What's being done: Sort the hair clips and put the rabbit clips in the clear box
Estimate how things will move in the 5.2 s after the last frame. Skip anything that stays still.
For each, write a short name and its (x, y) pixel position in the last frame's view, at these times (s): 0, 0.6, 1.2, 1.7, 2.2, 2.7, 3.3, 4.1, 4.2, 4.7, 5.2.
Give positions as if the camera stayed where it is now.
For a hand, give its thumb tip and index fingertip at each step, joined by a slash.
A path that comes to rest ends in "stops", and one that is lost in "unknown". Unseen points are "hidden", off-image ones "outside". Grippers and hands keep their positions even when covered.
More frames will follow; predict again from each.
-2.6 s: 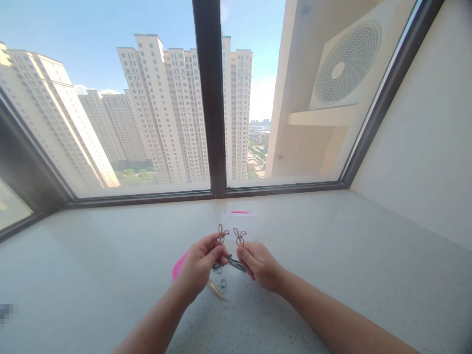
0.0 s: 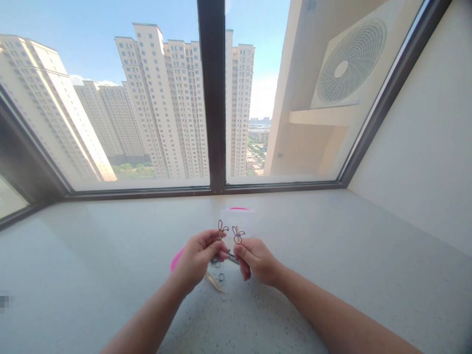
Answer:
brown wire rabbit hair clip: (222, 231) (217, 229) (214, 230) stops
left hand: (226, 242)/(227, 236) (224, 239)/(222, 234) (223, 238)/(217, 234) (222, 237)/(216, 234) (221, 238)/(216, 234) (221, 237)/(216, 234) (223, 239)/(218, 234) (222, 237)/(218, 230) (222, 236)/(217, 228) (221, 235)/(217, 228) (222, 237)/(218, 233)

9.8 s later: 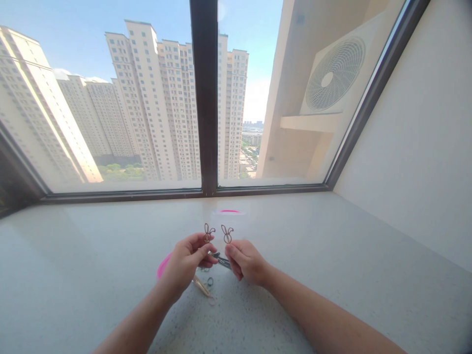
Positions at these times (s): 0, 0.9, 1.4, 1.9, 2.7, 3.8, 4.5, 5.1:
brown wire rabbit hair clip: (209, 233) (209, 233) (209, 234) (209, 234) (214, 241) (213, 256) (218, 256) (219, 261)
brown wire rabbit hair clip: (227, 234) (229, 233) (228, 234) (228, 233) (222, 244) (218, 256) (223, 257) (221, 260)
left hand: (215, 243)/(213, 239) (215, 244)/(214, 240) (215, 244)/(214, 240) (215, 245)/(215, 240) (221, 253)/(221, 248) (219, 265)/(222, 268) (223, 268)/(221, 279) (221, 274)/(219, 277)
right hand: (225, 244)/(232, 263) (226, 242)/(231, 261) (226, 243)/(230, 262) (227, 243)/(231, 261) (224, 251)/(226, 274) (219, 266)/(213, 284) (219, 267)/(213, 288) (223, 260)/(220, 242)

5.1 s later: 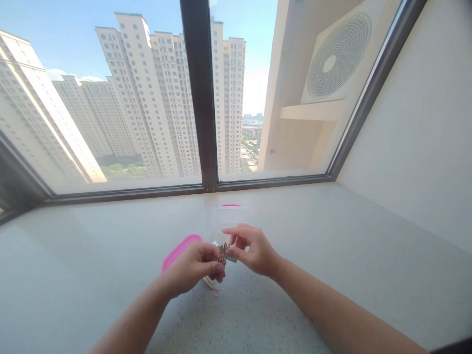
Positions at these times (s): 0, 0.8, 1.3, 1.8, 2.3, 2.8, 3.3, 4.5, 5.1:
brown wire rabbit hair clip: (222, 254) (221, 254) (223, 248) (218, 246) (218, 244) (217, 243) (219, 246) (220, 241) (215, 237)
brown wire rabbit hair clip: (224, 253) (224, 252) (228, 247) (222, 246) (223, 243) (222, 244) (222, 247) (223, 239) (224, 236)
left hand: (225, 267)/(223, 270) (227, 269)/(223, 271) (224, 248)/(228, 251) (219, 241)/(223, 248) (216, 240)/(222, 246) (213, 240)/(219, 241) (214, 241)/(220, 245) (223, 248)/(225, 257) (223, 245)/(224, 246)
right hand: (226, 253)/(222, 236) (224, 259)/(215, 241) (224, 251)/(228, 247) (225, 254)/(222, 244) (227, 245)/(223, 244) (227, 248)/(223, 246) (227, 251)/(225, 251) (227, 243)/(227, 235) (225, 240)/(229, 242)

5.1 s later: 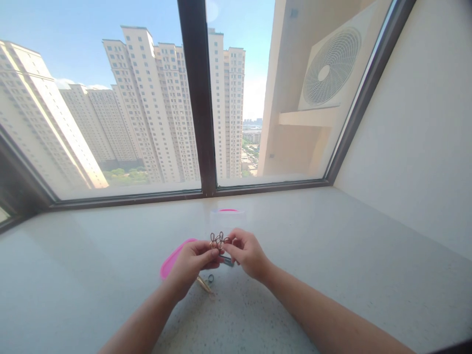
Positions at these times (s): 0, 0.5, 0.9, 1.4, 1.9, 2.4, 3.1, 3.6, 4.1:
brown wire rabbit hair clip: (214, 242) (209, 232) (213, 237) (210, 237) (207, 239) (205, 242) (206, 241) (208, 247) (210, 244)
left hand: (221, 250)/(223, 251) (212, 240)/(211, 241) (217, 244)/(212, 246) (215, 243)/(214, 236) (212, 243)/(211, 240) (210, 248)/(210, 244) (212, 251)/(211, 240) (218, 255)/(215, 250) (216, 253)/(215, 247)
right hand: (224, 246)/(227, 248) (224, 240)/(227, 241) (223, 245)/(229, 240) (221, 256)/(222, 243) (220, 251)/(222, 249) (221, 251)/(222, 249) (220, 252)/(219, 252) (229, 256)/(227, 255) (228, 259)/(229, 258)

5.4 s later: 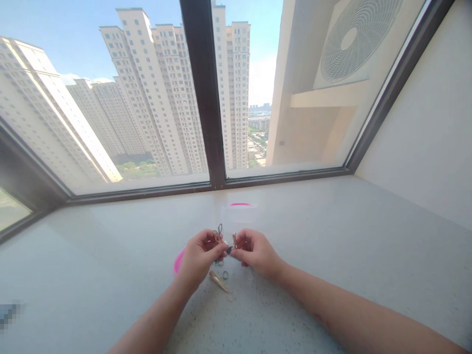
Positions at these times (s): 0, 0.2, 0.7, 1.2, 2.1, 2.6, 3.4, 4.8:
left hand: (228, 246)/(221, 244) (229, 247)/(220, 245) (229, 250)/(220, 239) (230, 252)/(223, 244) (227, 246)/(219, 226) (227, 248)/(222, 231) (224, 247)/(219, 241) (226, 250)/(218, 246)

